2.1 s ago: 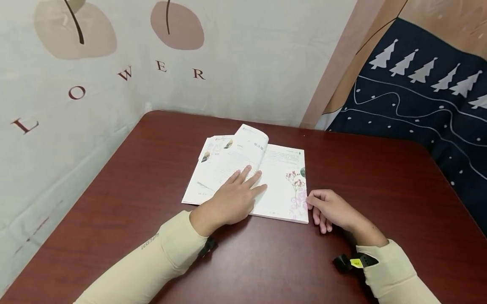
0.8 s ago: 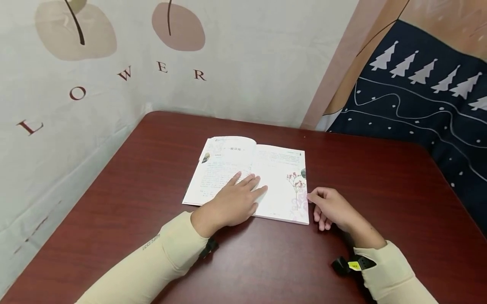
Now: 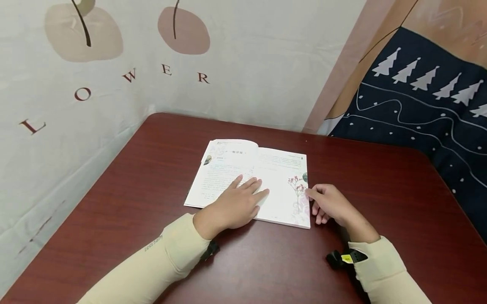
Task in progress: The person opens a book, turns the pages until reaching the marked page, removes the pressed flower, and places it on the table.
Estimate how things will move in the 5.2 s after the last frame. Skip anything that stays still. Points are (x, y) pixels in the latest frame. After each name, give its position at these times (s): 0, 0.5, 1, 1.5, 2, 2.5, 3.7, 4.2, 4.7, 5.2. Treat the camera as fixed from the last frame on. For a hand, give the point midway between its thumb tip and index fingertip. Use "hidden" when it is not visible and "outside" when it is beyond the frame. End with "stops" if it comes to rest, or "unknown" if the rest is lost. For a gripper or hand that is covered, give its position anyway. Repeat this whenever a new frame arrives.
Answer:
pink pressed flower sprig: (297, 186) (297, 186) (297, 186) (297, 185) (297, 185) (299, 186) (302, 186) (309, 185) (315, 186) (318, 187)
right hand: (302, 197) (301, 197) (299, 196) (300, 195) (300, 195) (301, 194) (305, 192) (309, 189) (316, 188) (319, 191)

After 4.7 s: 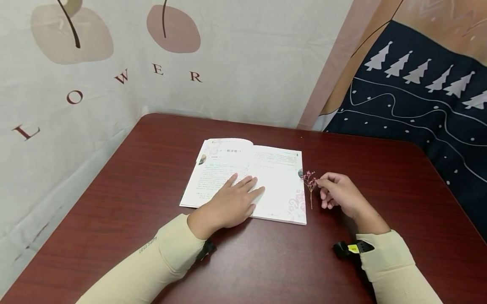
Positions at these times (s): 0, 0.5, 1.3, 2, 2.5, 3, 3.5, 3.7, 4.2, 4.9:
right hand: (311, 185) (314, 188) (317, 190) (315, 190) (315, 189) (315, 189) (316, 189) (317, 189) (308, 198) (298, 206)

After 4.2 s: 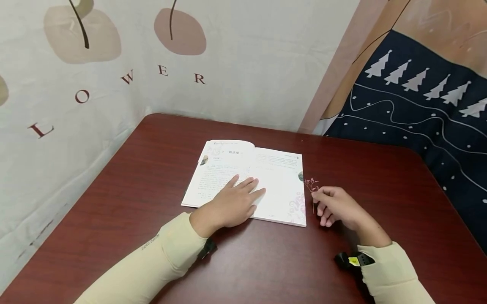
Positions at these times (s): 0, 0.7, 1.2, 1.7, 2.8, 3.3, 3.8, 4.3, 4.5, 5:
paperback book: (247, 183) (247, 183) (247, 183) (247, 183) (249, 181) (250, 180) (252, 179) (256, 179) (259, 179) (271, 181)
left hand: (254, 198) (239, 204) (226, 200) (210, 199) (180, 189) (183, 187) (192, 175) (212, 170) (224, 170) (247, 177)
right hand: (307, 200) (298, 207) stops

